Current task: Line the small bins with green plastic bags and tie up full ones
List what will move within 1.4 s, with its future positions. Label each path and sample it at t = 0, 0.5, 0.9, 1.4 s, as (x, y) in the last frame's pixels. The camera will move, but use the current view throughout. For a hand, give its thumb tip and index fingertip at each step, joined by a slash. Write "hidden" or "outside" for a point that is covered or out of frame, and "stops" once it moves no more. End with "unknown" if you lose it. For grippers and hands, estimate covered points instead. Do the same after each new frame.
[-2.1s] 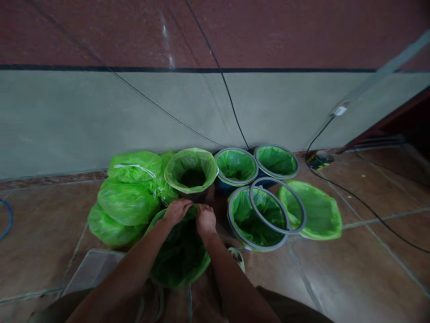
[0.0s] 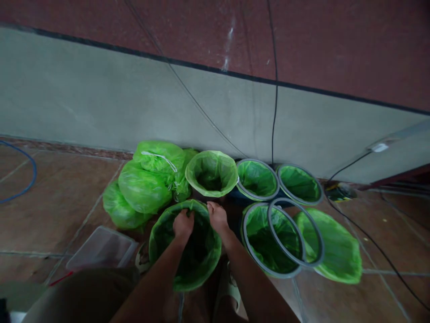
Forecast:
left hand: (192, 213)/(188, 213) (192, 222)/(193, 226) (194, 215)/(187, 216) (190, 217)/(190, 221)
right hand: (209, 205)/(207, 204) (211, 217)/(211, 217) (217, 208)/(215, 203) (209, 212)/(207, 206)

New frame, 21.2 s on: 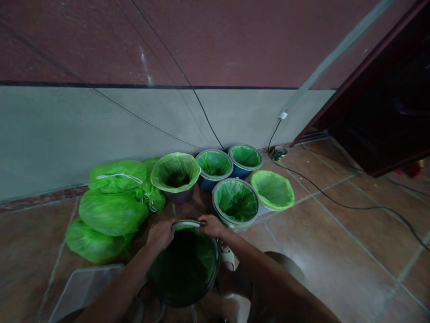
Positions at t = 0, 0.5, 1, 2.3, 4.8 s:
small bin lined with a green bag: (183, 265) (178, 264) (185, 264) (189, 262) (189, 224)
gray plastic bin rim ring: (183, 263) (178, 263) (185, 263) (189, 261) (189, 222)
left hand: (173, 229)/(176, 226) (164, 236)/(164, 236) (165, 245)/(163, 247) unknown
right hand: (198, 233)/(196, 225) (198, 229)/(197, 222) (202, 226)/(198, 221) (200, 224)/(197, 222) (209, 228)/(210, 222)

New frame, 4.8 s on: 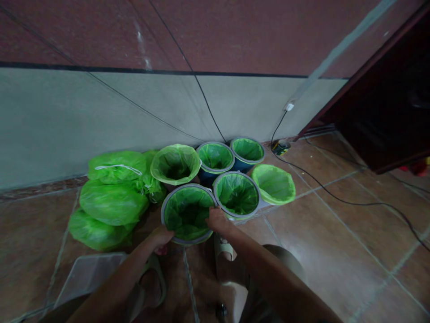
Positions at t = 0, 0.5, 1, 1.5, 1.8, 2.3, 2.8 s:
left hand: (177, 232)/(172, 237) (174, 233)/(171, 237) (174, 232)/(170, 238) (175, 229)/(169, 238) (169, 232)/(166, 243) outside outside
right hand: (208, 220)/(210, 214) (207, 222)/(209, 214) (206, 223)/(208, 215) (206, 221)/(208, 217) (200, 235)/(201, 227) (176, 278)/(172, 273) outside

